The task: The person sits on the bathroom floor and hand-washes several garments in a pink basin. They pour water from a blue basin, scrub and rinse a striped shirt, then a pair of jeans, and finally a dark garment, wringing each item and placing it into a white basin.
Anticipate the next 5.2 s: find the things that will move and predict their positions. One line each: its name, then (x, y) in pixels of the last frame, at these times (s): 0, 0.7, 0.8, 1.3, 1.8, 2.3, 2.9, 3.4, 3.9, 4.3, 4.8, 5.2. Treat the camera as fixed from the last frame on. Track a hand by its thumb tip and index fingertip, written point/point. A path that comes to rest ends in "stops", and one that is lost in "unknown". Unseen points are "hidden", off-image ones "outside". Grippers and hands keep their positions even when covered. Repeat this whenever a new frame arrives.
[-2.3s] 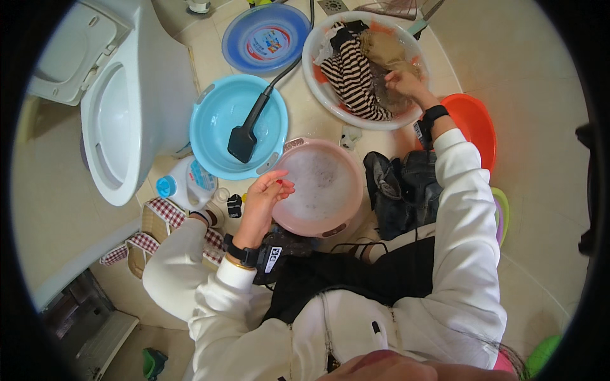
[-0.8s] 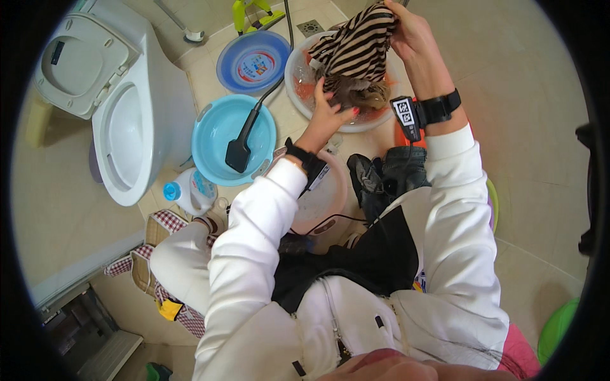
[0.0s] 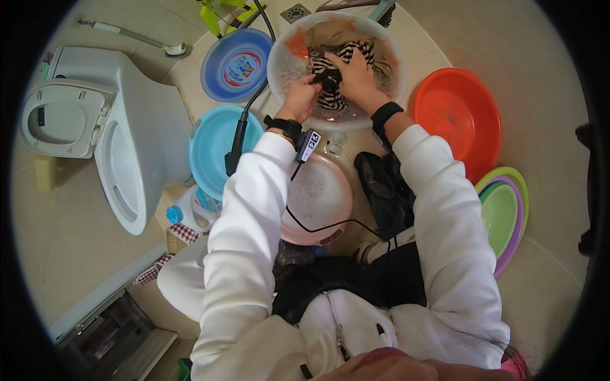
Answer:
black and beige striped shirt: (334, 72) (333, 72) (334, 72) (331, 77) (311, 42) (326, 65) (320, 71) (320, 81) (328, 81) (292, 34) (334, 69) (335, 66)
left hand: (321, 85)/(325, 75) (328, 101)/(319, 86) (331, 100)/(325, 90) (330, 60)/(317, 52) outside (282, 49)/(288, 45) (333, 112)/(333, 89) (324, 107)/(329, 94) (288, 58)/(289, 44) outside (292, 46)/(295, 27) (333, 51)/(324, 35)
right hand: (343, 82)/(334, 56) (335, 98)/(331, 81) (336, 98)/(333, 84) (341, 52)/(357, 43) outside (364, 25)/(381, 23) (347, 104)/(345, 100) (354, 101)/(346, 92) (379, 55)/(381, 56) unknown

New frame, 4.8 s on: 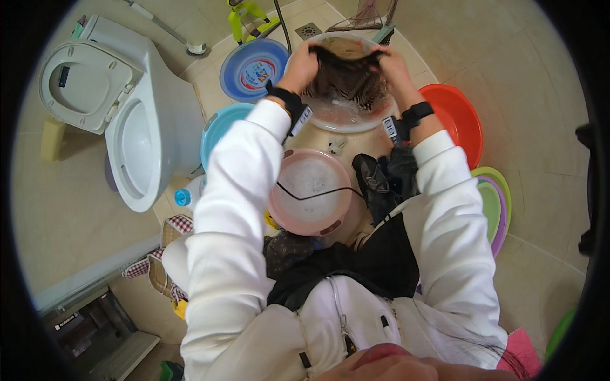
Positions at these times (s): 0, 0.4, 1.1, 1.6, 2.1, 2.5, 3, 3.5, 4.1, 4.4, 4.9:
black and beige striped shirt: (346, 78) (358, 73) (326, 43) (356, 55) (368, 61) (376, 64) (376, 66) (366, 66) (312, 42) (250, 25) (244, 63)
left hand: (316, 56)/(319, 41) (350, 63)/(343, 50) (267, 24)/(276, 14) (305, 57)/(345, 54) (351, 54)/(348, 46) (376, 60)/(363, 37) (368, 55)/(372, 44) (344, 55)/(349, 51) (237, 167)/(240, 157) (225, 177)/(228, 166) (217, 191)/(218, 178)
right hand: (378, 57)/(368, 46) (354, 55)/(343, 39) (369, 45)/(358, 39) (382, 45)/(369, 34) (394, 61)/(381, 57) (380, 68)/(367, 68) (377, 74)/(364, 75) (378, 59)/(367, 58) (350, 12)/(335, 6) outside (268, 39)/(263, 38)

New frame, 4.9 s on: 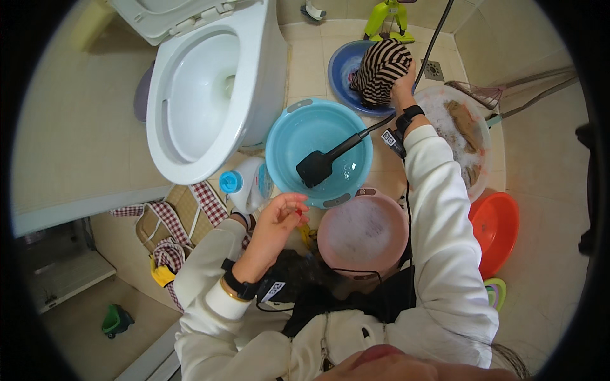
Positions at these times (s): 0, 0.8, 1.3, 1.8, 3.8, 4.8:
black and beige striped shirt: (381, 71) (368, 79) (374, 97) stops
blue denim jeans: (426, 253) (426, 253) (426, 253) (426, 253) (437, 260) (434, 261)
left hand: (297, 213)/(304, 198) (308, 217)/(316, 207) (324, 224)/(332, 217) (346, 234)/(356, 224) (313, 234)/(325, 227) (315, 235)/(326, 227)
right hand: (410, 60)/(402, 53) (366, 97)/(361, 75) (438, 160)/(451, 151) (421, 178)/(419, 179) (456, 245)/(458, 246) (451, 256)/(459, 256)

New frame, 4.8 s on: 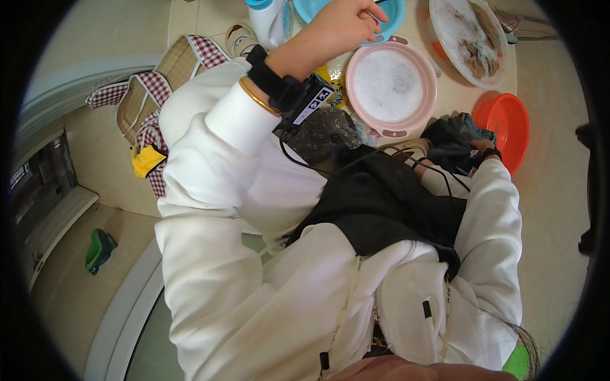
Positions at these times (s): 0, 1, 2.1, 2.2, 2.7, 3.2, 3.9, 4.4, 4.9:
blue denim jeans: (454, 141) (466, 143) (551, 149) (548, 150) (543, 180) (521, 149) (426, 107) (431, 100) (440, 108)
navy garment with white and yellow print: hidden hidden (499, 124) (500, 121) (542, 170) (526, 160) (420, 78) (475, 79) (502, 134)
left hand: (379, 23)/(388, 21) (392, 18)/(398, 14) (407, 30)/(407, 15) (434, 57)/(429, 29) (496, 100)/(500, 99) (455, 49)/(463, 54) (391, 34)/(398, 35) (381, 26)/(385, 27) (401, 35)/(396, 32)
right hand: (468, 142)/(474, 146) (486, 144)/(489, 151) unknown

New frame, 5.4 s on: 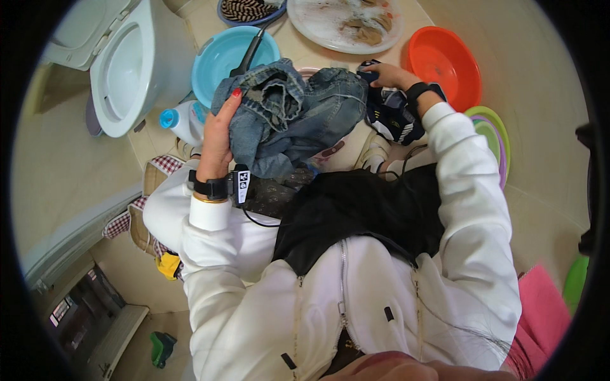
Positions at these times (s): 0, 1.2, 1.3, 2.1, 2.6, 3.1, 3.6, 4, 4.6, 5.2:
blue denim jeans: (291, 114) (296, 116) (298, 116) (309, 115) (302, 120) (312, 127) (304, 106) (304, 115) (308, 118) (310, 106)
left hand: (237, 91)/(246, 85) (277, 119)/(269, 97) (279, 117)/(272, 94) (319, 129)/(307, 87) (316, 154)/(299, 114) (314, 142)/(300, 112) (283, 112)/(278, 88) (318, 147)/(296, 113) (317, 137)/(302, 116) (309, 109)/(287, 96)
right hand: (375, 87)/(365, 70) (327, 124)/(321, 95) (343, 125)/(338, 90) (401, 100)/(405, 99) (305, 126)/(303, 99) (310, 116)/(312, 107) (302, 108)/(296, 93) (304, 110)/(305, 93) (305, 111)/(306, 99) (310, 131)/(307, 122)

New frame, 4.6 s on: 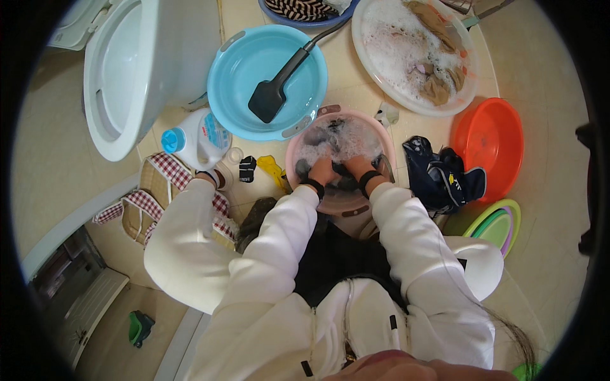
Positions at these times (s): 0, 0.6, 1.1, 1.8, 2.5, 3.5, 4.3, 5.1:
blue denim jeans: (335, 154) (344, 154) (342, 152) (341, 156) (341, 162) (342, 162) (342, 169) (338, 165)
left hand: (340, 179)/(330, 148) (342, 156)/(321, 129) (351, 195)/(333, 157) (314, 129)/(311, 121) (332, 164)/(326, 150) (342, 170)/(328, 145) (335, 142)/(330, 137) (339, 188)/(331, 153)
right hand: (335, 146)/(339, 131) (337, 186)/(337, 175) (340, 161)/(343, 142) (339, 165)/(334, 156) (344, 160)/(346, 144) (346, 168)/(354, 145) (342, 139)/(347, 134) (342, 170)/(346, 152)

